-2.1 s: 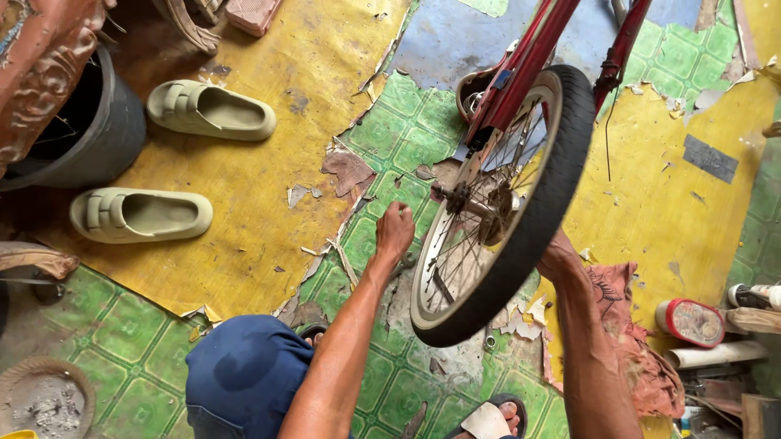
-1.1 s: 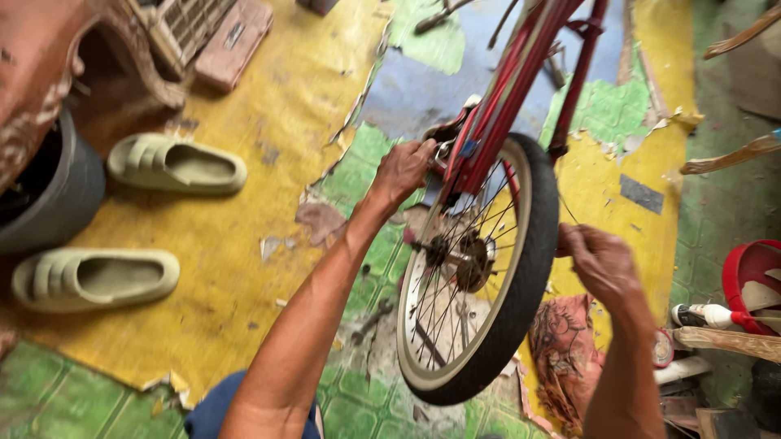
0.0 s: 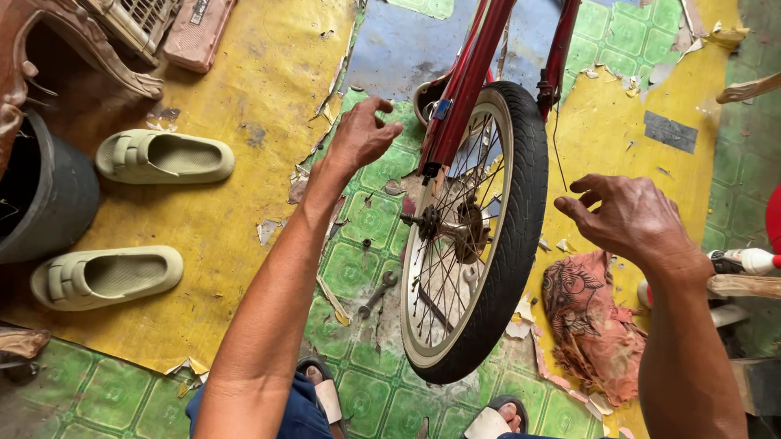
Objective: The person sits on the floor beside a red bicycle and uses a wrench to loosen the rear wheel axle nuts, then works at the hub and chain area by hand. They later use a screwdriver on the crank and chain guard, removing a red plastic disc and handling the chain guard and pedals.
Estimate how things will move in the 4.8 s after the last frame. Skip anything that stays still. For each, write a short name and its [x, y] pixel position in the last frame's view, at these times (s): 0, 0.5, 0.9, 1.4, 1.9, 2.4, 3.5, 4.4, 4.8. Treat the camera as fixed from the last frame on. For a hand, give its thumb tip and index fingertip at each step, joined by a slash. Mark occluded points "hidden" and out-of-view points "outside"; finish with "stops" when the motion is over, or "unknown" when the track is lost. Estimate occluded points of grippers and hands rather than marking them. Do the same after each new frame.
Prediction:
left hand: [400, 124]/[386, 108] [392, 147]/[387, 128] [397, 138]/[389, 117] [397, 69]/[376, 50] outside unknown
right hand: [560, 203]/[579, 191] [577, 192]/[594, 178] [578, 175]/[592, 163] [609, 122]/[614, 112] outside unknown

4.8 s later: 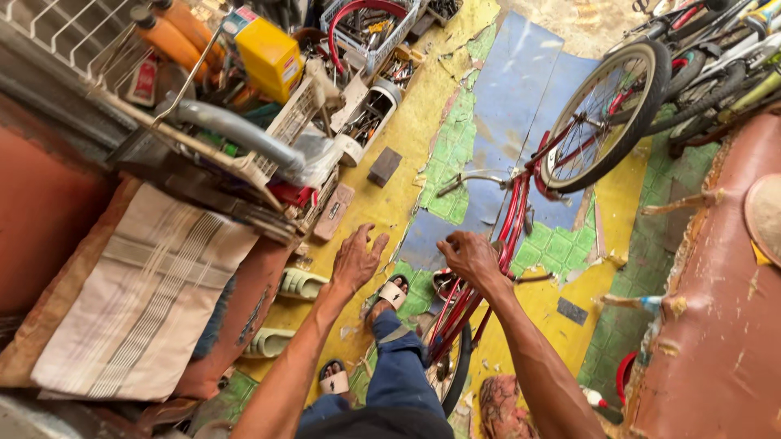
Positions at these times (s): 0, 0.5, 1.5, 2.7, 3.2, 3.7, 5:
green-handled screwdriver: hidden hidden hidden hidden hidden [373, 108] [417, 96]
left hand: [386, 235]/[371, 223] [424, 186]/[406, 180] [426, 110]/[412, 116] [384, 133]/[377, 140] [380, 145]/[373, 152] [378, 124]/[371, 129] [423, 77]/[426, 84]
right hand: [439, 242]/[449, 240] [456, 183]/[462, 185] [432, 100]/[438, 105] [381, 132]/[377, 131] [373, 141]/[373, 144] [369, 99]/[367, 100] [414, 116]/[413, 120]

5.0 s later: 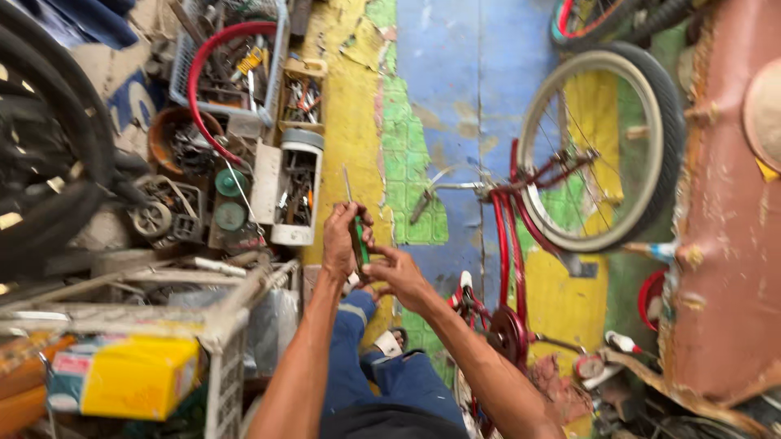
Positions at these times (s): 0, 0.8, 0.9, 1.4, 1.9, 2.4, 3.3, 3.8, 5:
green-handled screwdriver: [356, 229] [365, 293] [400, 296] [528, 337] outside outside outside outside outside
left hand: [351, 199]/[360, 205] [366, 278]/[377, 287] [401, 277]/[412, 290] [534, 342]/[523, 339] outside outside outside outside outside
right hand: [367, 266]/[364, 246] [396, 275]/[396, 261] [428, 275]/[417, 262] [538, 341]/[530, 335] outside outside outside outside outside

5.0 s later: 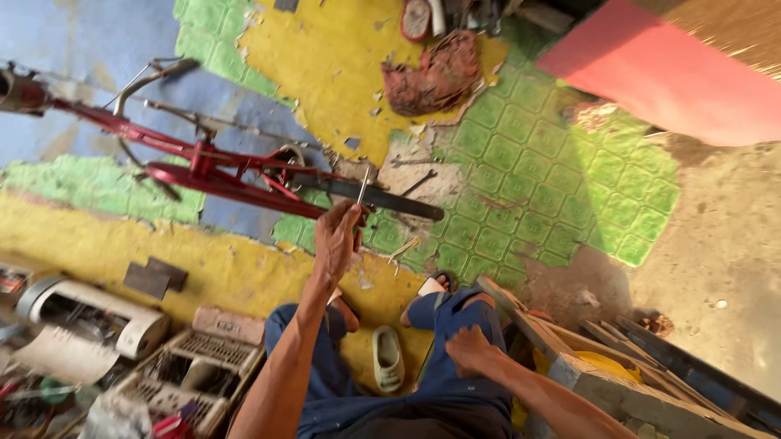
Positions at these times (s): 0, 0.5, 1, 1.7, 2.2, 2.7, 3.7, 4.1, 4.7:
green-handled screwdriver: [360, 201] [344, 217] [370, 219] [258, 193] [222, 214] [223, 207] [223, 202] [224, 202] [225, 209]
left hand: [355, 202]/[365, 213] [338, 222]/[350, 236] [365, 222]/[369, 231] [259, 199]/[263, 204] [224, 220]/[230, 214] [227, 214]/[229, 213] [229, 219]/[216, 210] [228, 220]/[216, 212] [230, 223]/[217, 220]
right hand: [446, 362]/[443, 356] [449, 378]/[450, 383] [412, 218]/[413, 211] [318, 79]/[323, 83] [283, 149]/[273, 142] [239, 193]/[234, 188] [231, 175]/[225, 176] stops

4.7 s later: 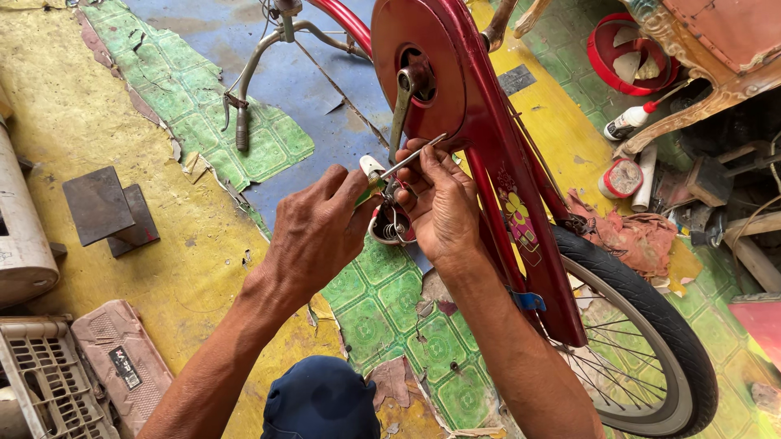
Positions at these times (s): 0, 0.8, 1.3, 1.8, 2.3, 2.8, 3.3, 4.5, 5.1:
green-handled screwdriver: [379, 179] [374, 179] [375, 175] [376, 173] [376, 176] [379, 173] [379, 174] [314, 240] [319, 308]
left hand: [376, 203]/[370, 180] [364, 158]/[370, 196] [367, 209]/[340, 173] [359, 168]/[345, 205] [369, 202]/[345, 171] [366, 181]/[351, 182] [367, 169]/[354, 203] [320, 242]/[304, 250] [331, 312]/[319, 307]
right hand: [430, 149]/[417, 145] [423, 150]/[408, 145] [418, 147]/[408, 149] [423, 147]/[409, 146] [418, 140]/[412, 149] [425, 142]/[415, 143] [428, 144]/[418, 144] [390, 220]/[385, 223] [367, 287]/[365, 287]

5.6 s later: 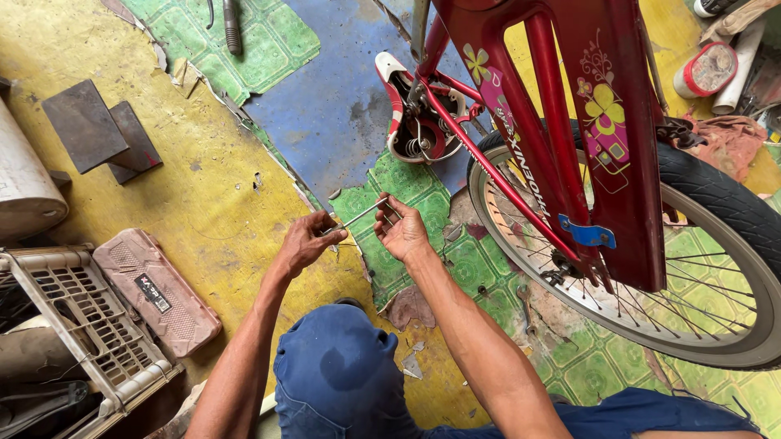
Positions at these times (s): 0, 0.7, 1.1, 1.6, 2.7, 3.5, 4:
green-handled screwdriver: [342, 227] [346, 228] [340, 237] [336, 230] [320, 257] stops
left hand: [354, 228]/[342, 228] [356, 229]/[348, 223] [352, 235]/[341, 225] [344, 225]/[337, 212] outside outside outside
right hand: [388, 190]/[380, 187] [389, 195]/[384, 194] [371, 214]/[367, 209] [408, 163]/[407, 145] [447, 55]/outside [474, 18]/[472, 2] [465, 35]/[461, 24]

